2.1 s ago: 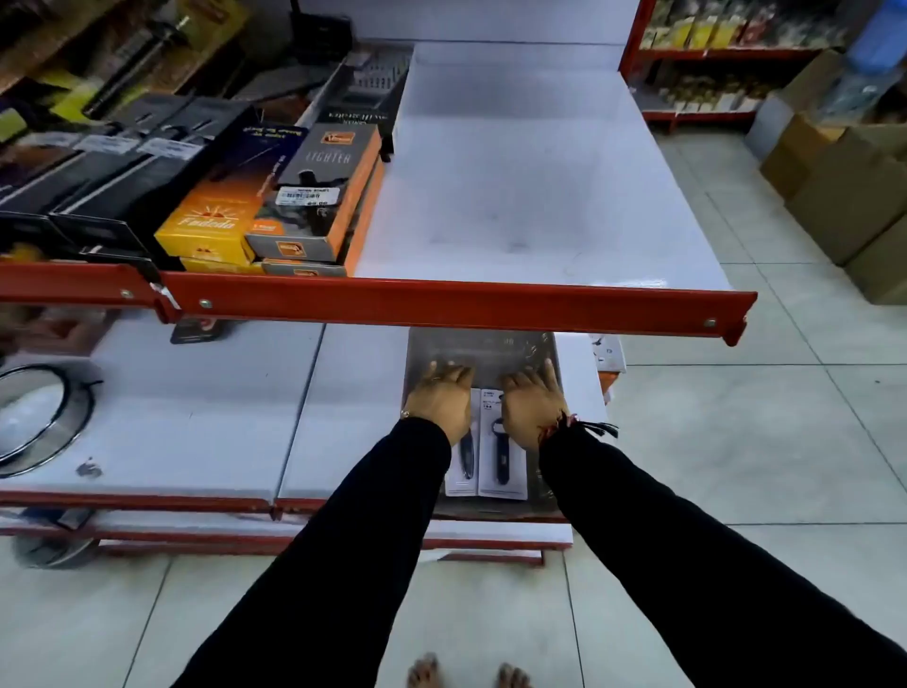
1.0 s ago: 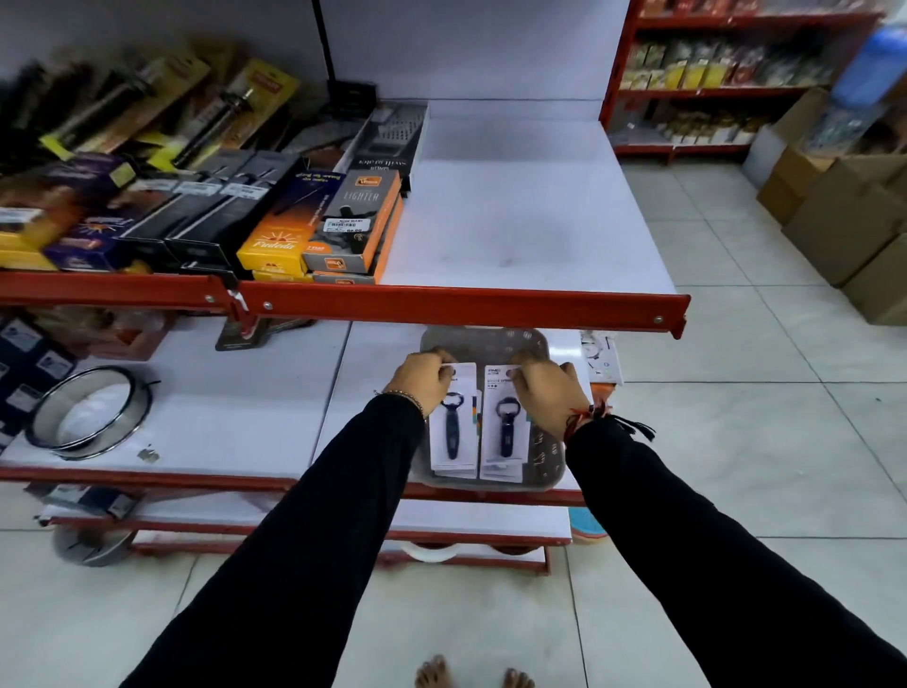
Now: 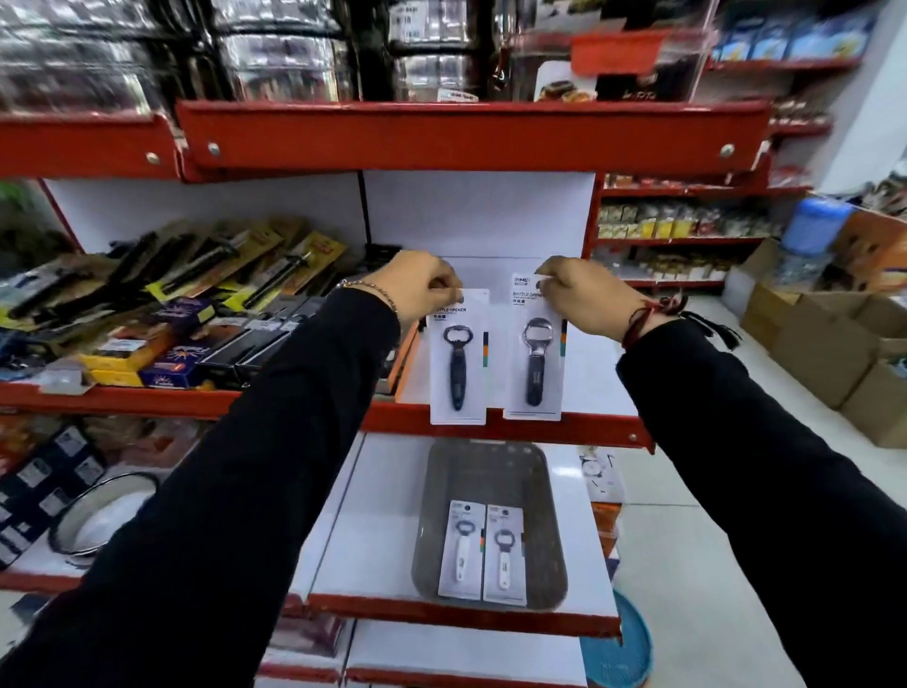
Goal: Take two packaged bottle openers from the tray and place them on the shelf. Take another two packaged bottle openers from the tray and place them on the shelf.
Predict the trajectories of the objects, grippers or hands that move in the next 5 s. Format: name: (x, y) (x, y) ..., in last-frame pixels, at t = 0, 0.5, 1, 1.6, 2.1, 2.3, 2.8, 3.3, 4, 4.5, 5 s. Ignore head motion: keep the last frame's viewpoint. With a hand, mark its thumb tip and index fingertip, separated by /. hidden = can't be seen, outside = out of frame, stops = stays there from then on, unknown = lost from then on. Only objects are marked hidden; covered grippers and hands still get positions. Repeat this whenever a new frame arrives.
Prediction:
packaged bottle opener, dark rounded handle: (458, 357) (449, 357) (446, 375) stops
packaged bottle opener, dark flat handle: (536, 349) (502, 359) (494, 378) stops
packaged bottle opener, white rounded handle: (462, 549) (462, 549) (462, 549) (462, 549) (462, 549) (462, 549) (462, 549) (462, 549) (459, 544) (466, 534) (492, 438)
packaged bottle opener, white flat handle: (505, 555) (505, 555) (505, 555) (505, 555) (505, 555) (505, 555) (505, 555) (505, 555) (506, 550) (509, 532) (582, 433)
left hand: (457, 290)/(455, 290) (452, 307)/(448, 312) (449, 329)/(445, 336) (458, 328)/(460, 309) (470, 362)/(462, 319) (473, 421)/(464, 369) (471, 507)/(468, 460) (470, 518)/(469, 498) (457, 492)/(461, 489) (460, 486)/(461, 484) (489, 363)/(490, 357)
right hand: (543, 279)/(536, 282) (504, 310)/(500, 311) (497, 339)/(498, 339) (493, 328)/(499, 315) (493, 359)/(503, 324) (486, 415)/(495, 370) (498, 511)/(503, 472) (501, 531)/(505, 508) (510, 504)/(511, 501) (527, 487)/(517, 471) (607, 366)/(595, 354)

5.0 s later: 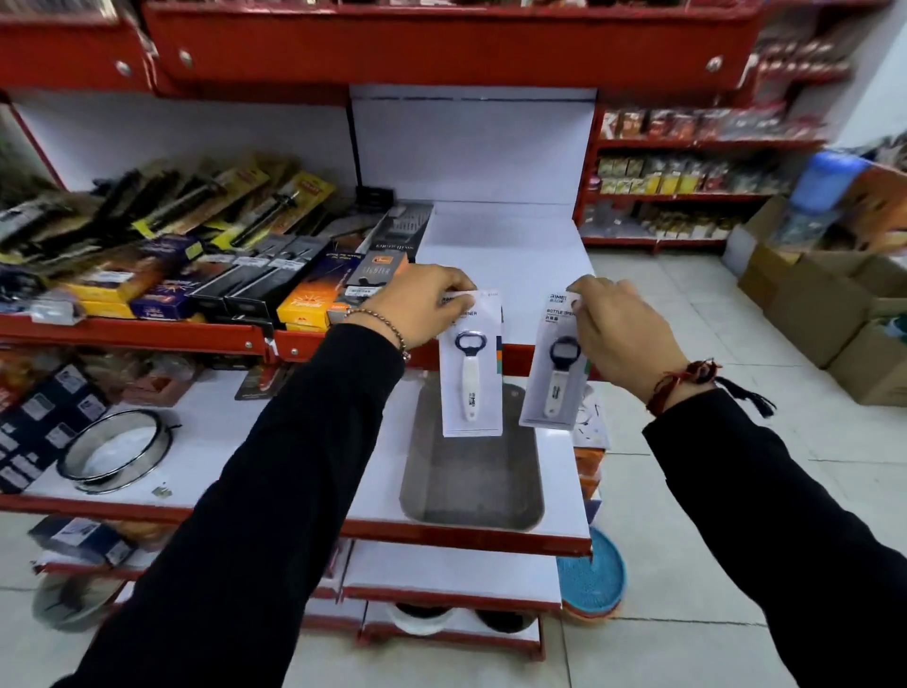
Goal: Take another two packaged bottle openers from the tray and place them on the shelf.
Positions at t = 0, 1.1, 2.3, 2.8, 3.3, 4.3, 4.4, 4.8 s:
packaged bottle opener, white rounded handle: (471, 363) (529, 320) hidden hidden hidden (525, 319) stops
packaged bottle opener, white flat handle: (558, 362) (577, 317) hidden hidden hidden (573, 324) stops
left hand: (471, 293)/(473, 290) (528, 278)/(527, 282) (438, 335)/(435, 300) (437, 335)/(436, 298) (439, 338)/(437, 300) (534, 335)/(528, 307) stops
right hand: (585, 296)/(575, 287) (580, 275)/(566, 275) (478, 335)/(477, 301) (472, 336)/(475, 303) (470, 338)/(472, 306) (574, 331)/(564, 305) stops

